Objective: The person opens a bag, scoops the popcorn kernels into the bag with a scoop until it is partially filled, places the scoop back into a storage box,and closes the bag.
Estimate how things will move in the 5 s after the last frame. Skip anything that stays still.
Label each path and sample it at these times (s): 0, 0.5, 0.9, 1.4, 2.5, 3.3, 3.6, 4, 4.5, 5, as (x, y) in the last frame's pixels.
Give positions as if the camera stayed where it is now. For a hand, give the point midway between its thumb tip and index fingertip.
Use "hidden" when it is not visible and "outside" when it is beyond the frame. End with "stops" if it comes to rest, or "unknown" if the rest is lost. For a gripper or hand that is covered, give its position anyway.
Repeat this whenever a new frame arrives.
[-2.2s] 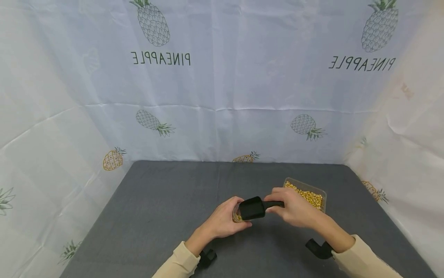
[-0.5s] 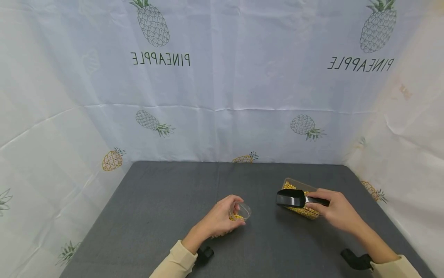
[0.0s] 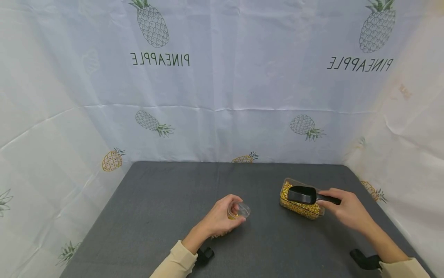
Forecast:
black plastic scoop: (309, 196) (318, 196) (321, 198) (321, 199) (318, 201) (311, 199) (309, 199) stops
left hand: (244, 213) (241, 211) (237, 207) (234, 204) (237, 207) stops
right hand: (320, 200) (329, 201) (332, 202) (332, 203) (327, 203) (317, 204) (315, 204) stops

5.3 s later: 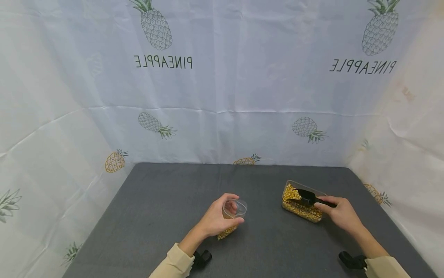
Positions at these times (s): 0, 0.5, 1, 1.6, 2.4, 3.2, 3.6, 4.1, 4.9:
black plastic scoop: (312, 198) (313, 197) (313, 196) (312, 197) (301, 197) (286, 199) (278, 200) (271, 200) (258, 203)
right hand: (318, 204) (323, 203) (323, 202) (322, 203) (311, 201) (296, 204) (288, 204) (281, 203) (268, 205)

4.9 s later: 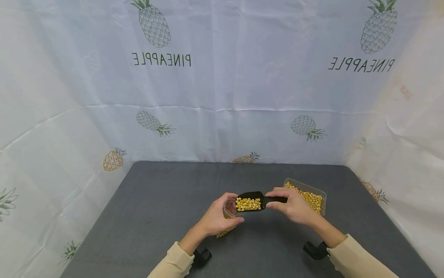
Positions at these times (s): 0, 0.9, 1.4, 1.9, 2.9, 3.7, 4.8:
black plastic scoop: (257, 202) (253, 203) (249, 204) (249, 204) (276, 202) (309, 196) (314, 205)
left hand: (241, 210) (242, 211) (242, 210) (242, 211) (241, 209) (240, 209) (235, 202)
right hand: (267, 203) (259, 207) (256, 208) (256, 208) (285, 206) (319, 203) (322, 210)

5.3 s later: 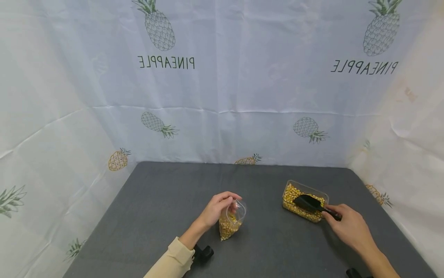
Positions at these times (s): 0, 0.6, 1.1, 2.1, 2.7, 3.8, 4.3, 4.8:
clear zip bag of popcorn kernels: (232, 220) (230, 220) (230, 220) (236, 217) (237, 218) (244, 223) stops
left hand: (237, 201) (237, 203) (238, 202) (233, 198) (233, 201) (233, 208) (235, 212) (236, 211)
right hand: (326, 214) (321, 213) (292, 217) (260, 221) (255, 217) (260, 212) (260, 211) (258, 208)

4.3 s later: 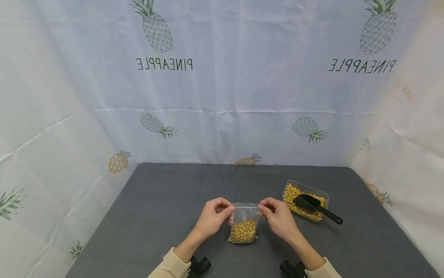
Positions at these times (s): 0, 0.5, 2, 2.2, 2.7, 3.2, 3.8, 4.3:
left hand: (235, 212) (235, 211) (241, 210) (241, 210) (244, 211) (246, 210) (250, 212) (244, 209)
right hand: (259, 211) (257, 208) (250, 209) (249, 210) (250, 211) (257, 211) stops

